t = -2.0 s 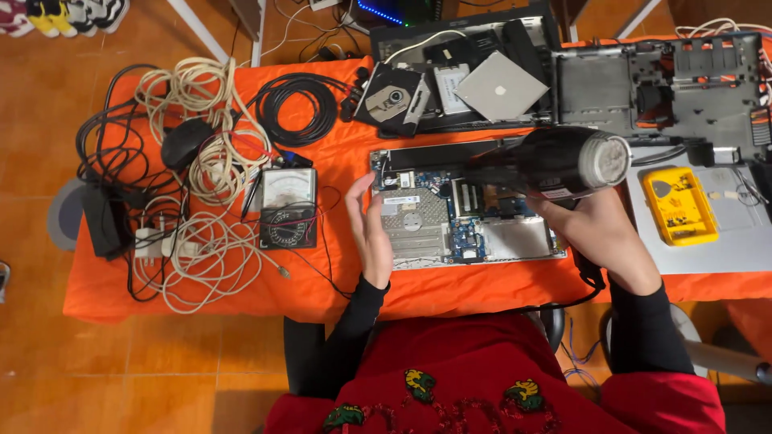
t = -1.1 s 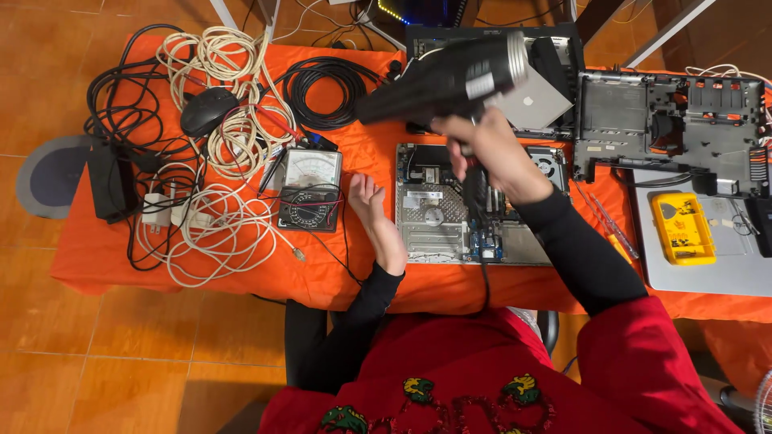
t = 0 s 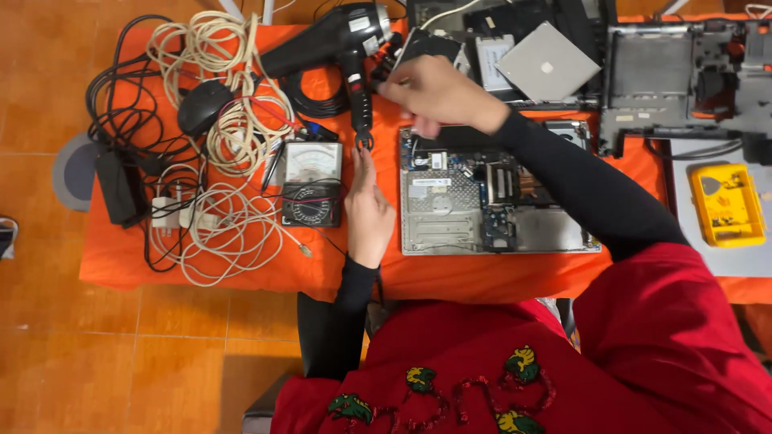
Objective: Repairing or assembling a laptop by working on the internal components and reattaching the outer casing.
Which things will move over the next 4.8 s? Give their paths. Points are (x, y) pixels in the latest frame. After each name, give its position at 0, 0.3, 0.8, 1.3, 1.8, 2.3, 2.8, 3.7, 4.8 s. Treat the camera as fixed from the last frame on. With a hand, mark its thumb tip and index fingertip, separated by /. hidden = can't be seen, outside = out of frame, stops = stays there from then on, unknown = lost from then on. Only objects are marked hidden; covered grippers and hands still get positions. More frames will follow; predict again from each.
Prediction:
left hand: (378, 202)/(360, 145) (392, 169)/(379, 134) (416, 103)/(403, 79) (409, 107)/(398, 85) (407, 107)/(400, 85) (407, 105)/(402, 82) (463, 174)/(462, 137) (468, 185)/(472, 149) (466, 181)/(475, 141)
right hand: (381, 86)/(388, 94) (541, 95)/(526, 99) (555, 117)/(543, 117) (550, 122)/(542, 119) (546, 124)/(539, 121) (547, 124)/(539, 120) (545, 129)/(540, 131) (540, 129)/(536, 124) (538, 135)/(534, 130)

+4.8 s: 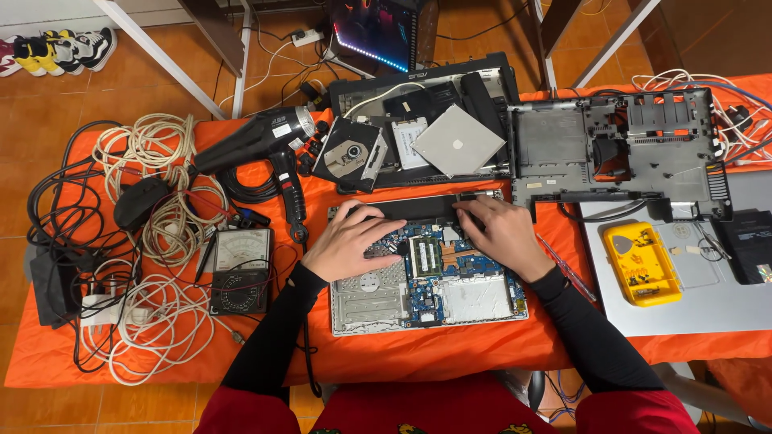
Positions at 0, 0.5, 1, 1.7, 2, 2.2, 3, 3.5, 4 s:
black laptop bottom casing: (615, 149) (615, 149) (615, 149) (615, 149) (615, 149) (615, 149) (615, 149) (615, 149) (608, 134)
left hand: (398, 261)/(403, 222) (398, 261)/(404, 223) (394, 258)/(399, 217) (394, 260)/(388, 192) (339, 213)/(341, 166) (304, 200)/(320, 160) (301, 189)/(314, 153) (307, 194)/(322, 157) (314, 191)/(320, 154)
right hand: (461, 213)/(459, 206) (461, 212)/(458, 205) (462, 213)/(459, 206) (459, 212)/(458, 205) (455, 211)/(453, 203) (455, 210)/(451, 202) (443, 233)/(435, 220) (439, 238)/(436, 221) (518, 165)/(543, 136)

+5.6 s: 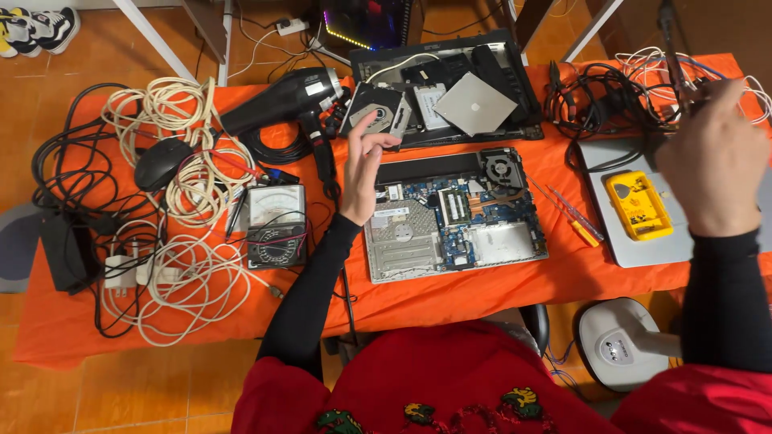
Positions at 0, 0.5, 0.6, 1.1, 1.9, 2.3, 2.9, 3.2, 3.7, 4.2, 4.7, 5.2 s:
black laptop bottom casing: (678, 66) (639, 81) (631, 84) (590, 100) (488, 177) (474, 192) (473, 197) (469, 200) (471, 200) (473, 195) (479, 193) (495, 195)
left hand: (374, 145)/(374, 113) (393, 141)/(386, 106) (398, 141)/(389, 105) (401, 159)/(398, 106) (409, 239)/(379, 196) (396, 241)/(371, 205) (392, 241)/(377, 208) (378, 238)/(375, 214) (377, 229)/(375, 212) (383, 231)/(370, 209) (389, 230)/(373, 205) (390, 239)/(379, 204)

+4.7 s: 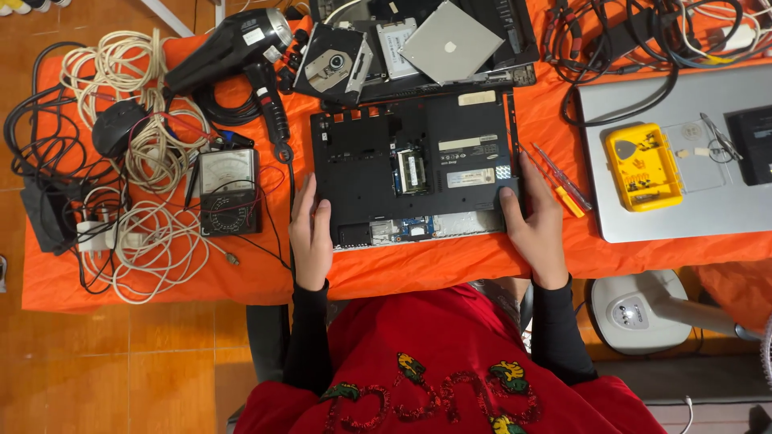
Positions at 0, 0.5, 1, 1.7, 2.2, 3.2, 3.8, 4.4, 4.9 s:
black laptop bottom casing: (415, 164) (428, 167) (441, 178) (453, 141) (506, 112) (452, 229) (428, 163) (417, 157) (419, 156)
left hand: (322, 202)/(312, 176) (317, 212)/(311, 176) (332, 232)/(310, 190) (373, 306)/(377, 188) (433, 264)/(419, 219) (339, 215)/(357, 211) (303, 186)/(303, 145) (321, 190)/(310, 157) (329, 181)/(315, 153)
right hand: (505, 191)/(523, 156) (537, 197)/(549, 161) (548, 218)/(571, 168) (557, 214)/(542, 191) (472, 243)/(478, 216) (592, 237)/(583, 201) (547, 181)/(560, 142) (508, 181)/(530, 144) (507, 181)/(525, 145)

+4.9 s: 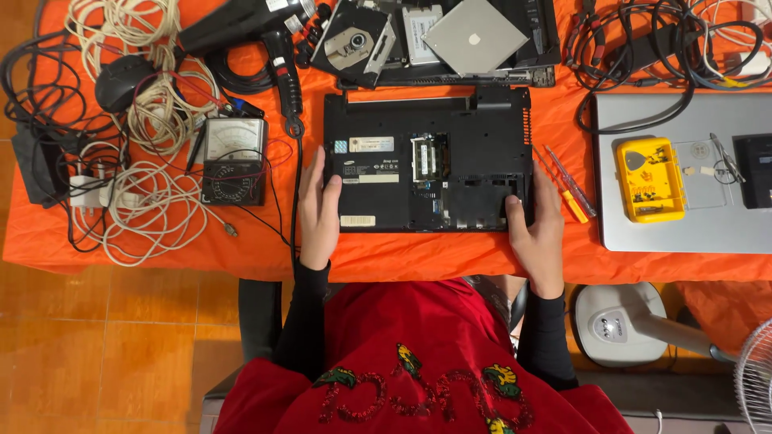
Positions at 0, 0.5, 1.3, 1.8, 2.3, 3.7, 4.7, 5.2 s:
left hand: (334, 178)/(321, 147) (335, 178)/(325, 150) (339, 178)/(329, 150) (332, 177)/(327, 150) (316, 176)/(317, 147) (338, 179)/(322, 151) stops

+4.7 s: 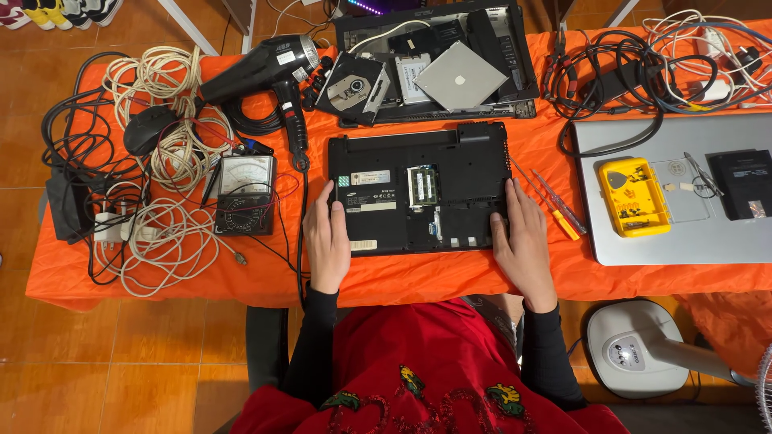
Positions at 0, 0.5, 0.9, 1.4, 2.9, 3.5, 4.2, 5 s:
left hand: (335, 205)/(331, 183) (337, 205)/(332, 183) (339, 204)/(333, 183) (340, 204)/(334, 184) (368, 195)/(341, 170) (366, 189)/(344, 170) (364, 190)/(346, 169) (365, 199)/(349, 170)
right hand: (495, 217)/(511, 181) (494, 217)/(510, 181) (494, 217)/(510, 181) (492, 216)/(510, 182) (482, 193)/(504, 161) (488, 184)/(504, 155) (484, 189)/(501, 160) (493, 190)/(507, 161)

